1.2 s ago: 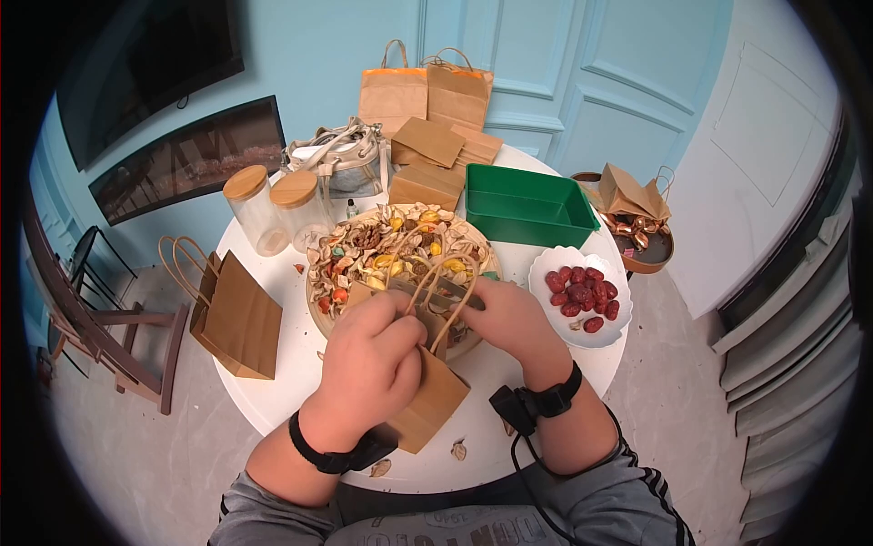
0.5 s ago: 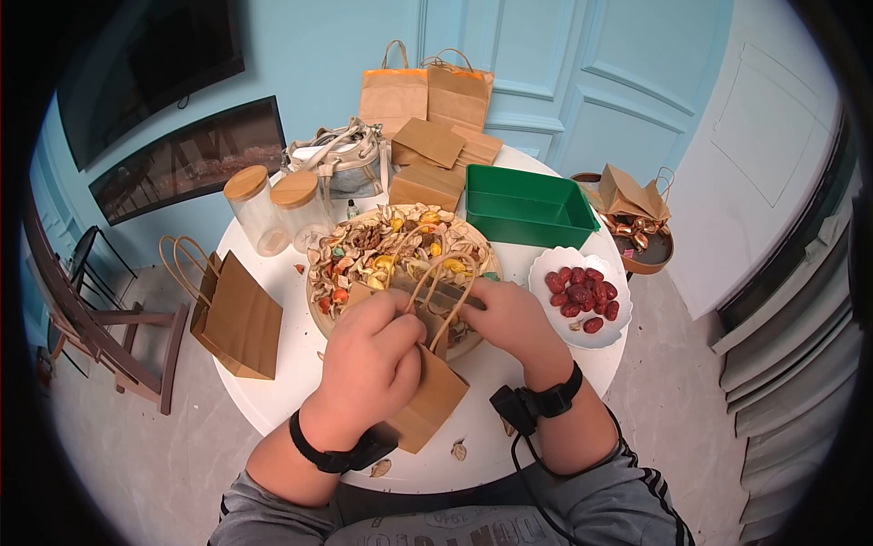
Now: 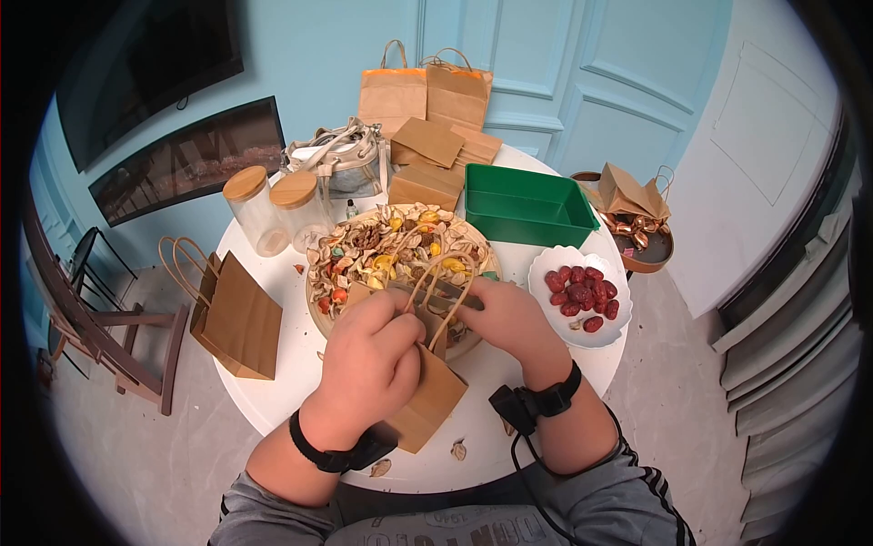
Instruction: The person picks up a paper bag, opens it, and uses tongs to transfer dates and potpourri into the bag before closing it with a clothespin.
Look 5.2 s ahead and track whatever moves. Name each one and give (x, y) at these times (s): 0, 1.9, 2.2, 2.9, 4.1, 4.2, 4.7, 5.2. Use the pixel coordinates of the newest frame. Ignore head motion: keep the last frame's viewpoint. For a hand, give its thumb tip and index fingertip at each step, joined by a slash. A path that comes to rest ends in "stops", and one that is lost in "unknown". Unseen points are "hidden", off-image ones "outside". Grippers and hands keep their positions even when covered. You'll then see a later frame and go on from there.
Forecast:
metal tongs: (438, 291) (452, 278) (444, 283) (438, 300) stops
right hand: (456, 308)/(470, 301) (468, 294)/(486, 293) (458, 301)/(475, 295) (447, 323)/(461, 310) (446, 321)/(462, 311) (446, 321)/(462, 310) (446, 321)/(457, 306) (447, 324)/(456, 305)

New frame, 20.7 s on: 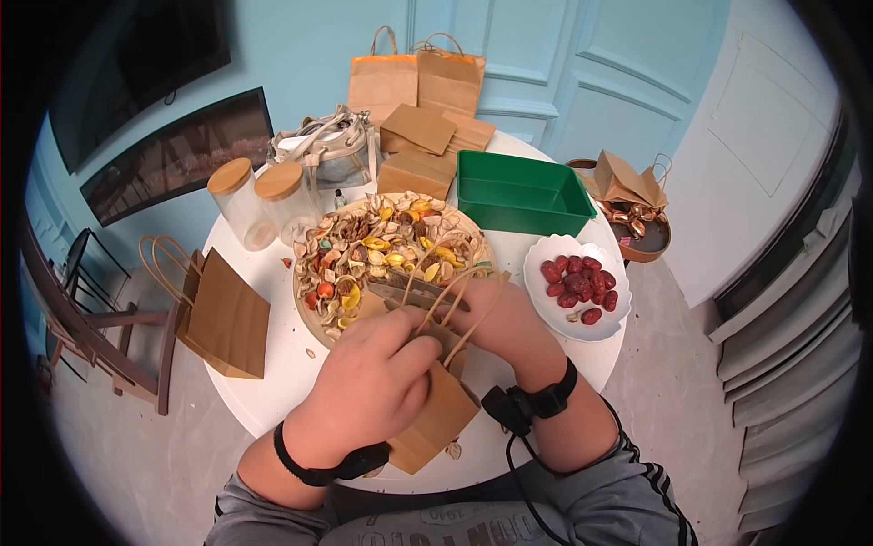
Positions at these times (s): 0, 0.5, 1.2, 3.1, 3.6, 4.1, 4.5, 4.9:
metal tongs: (424, 295) (436, 279) (441, 281) stops
right hand: (440, 309)/(454, 299) (465, 291)/(473, 281) (464, 297)/(478, 289) (455, 297)/(467, 290) (458, 297)/(471, 289) (456, 302)/(471, 290) (457, 303)/(468, 287) (456, 303)/(463, 284)

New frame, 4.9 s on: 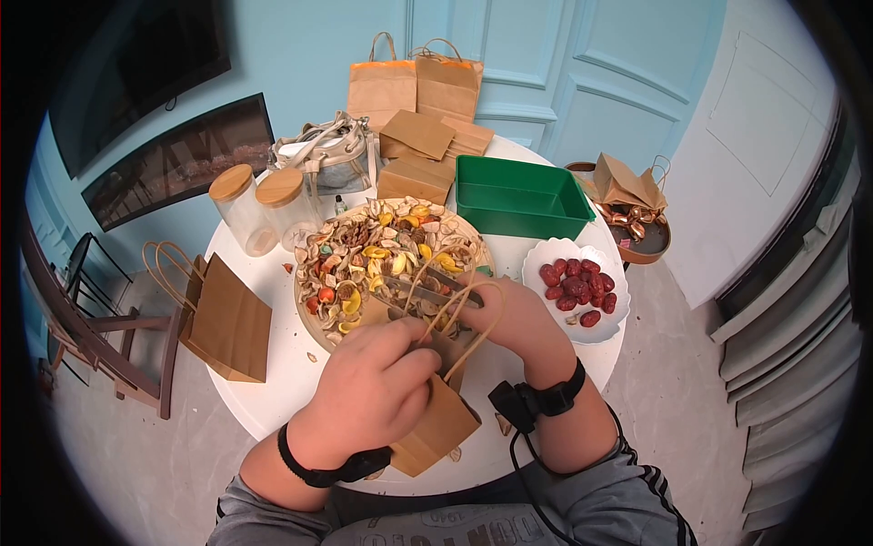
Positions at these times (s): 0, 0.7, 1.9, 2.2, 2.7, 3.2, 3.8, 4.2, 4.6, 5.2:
small brown paper bag with handles: (434, 408) (435, 412) (436, 411) (436, 411) (433, 408) (409, 402) (415, 400) (424, 382) (432, 394) (431, 390)
metal tongs: (439, 291) (439, 292) (452, 280) (456, 250) (457, 250) (466, 245) (492, 245) (511, 300) (485, 347) (516, 248)
clump of potpourri with a yellow pod: (398, 263) (399, 264) (413, 251) (423, 216) (425, 215) (430, 206) (445, 190) (457, 252) (421, 340) hidden
left hand: (411, 378)/(429, 365) (413, 382)/(433, 369) (415, 381)/(433, 368) (413, 378)/(432, 368) (407, 375)/(421, 368) (360, 367)/(370, 364) (373, 354)/(398, 329) (379, 343)/(375, 279) (386, 354)/(399, 304) (378, 361)/(393, 310)
right hand: (455, 307)/(462, 288) (457, 306)/(467, 291) (469, 293)/(480, 288) (478, 274)/(489, 269) (478, 275)/(490, 265) (484, 272)/(496, 263) (518, 285)/(524, 271) (556, 342)/(567, 322) (534, 372)/(538, 345) (546, 296)/(551, 278)

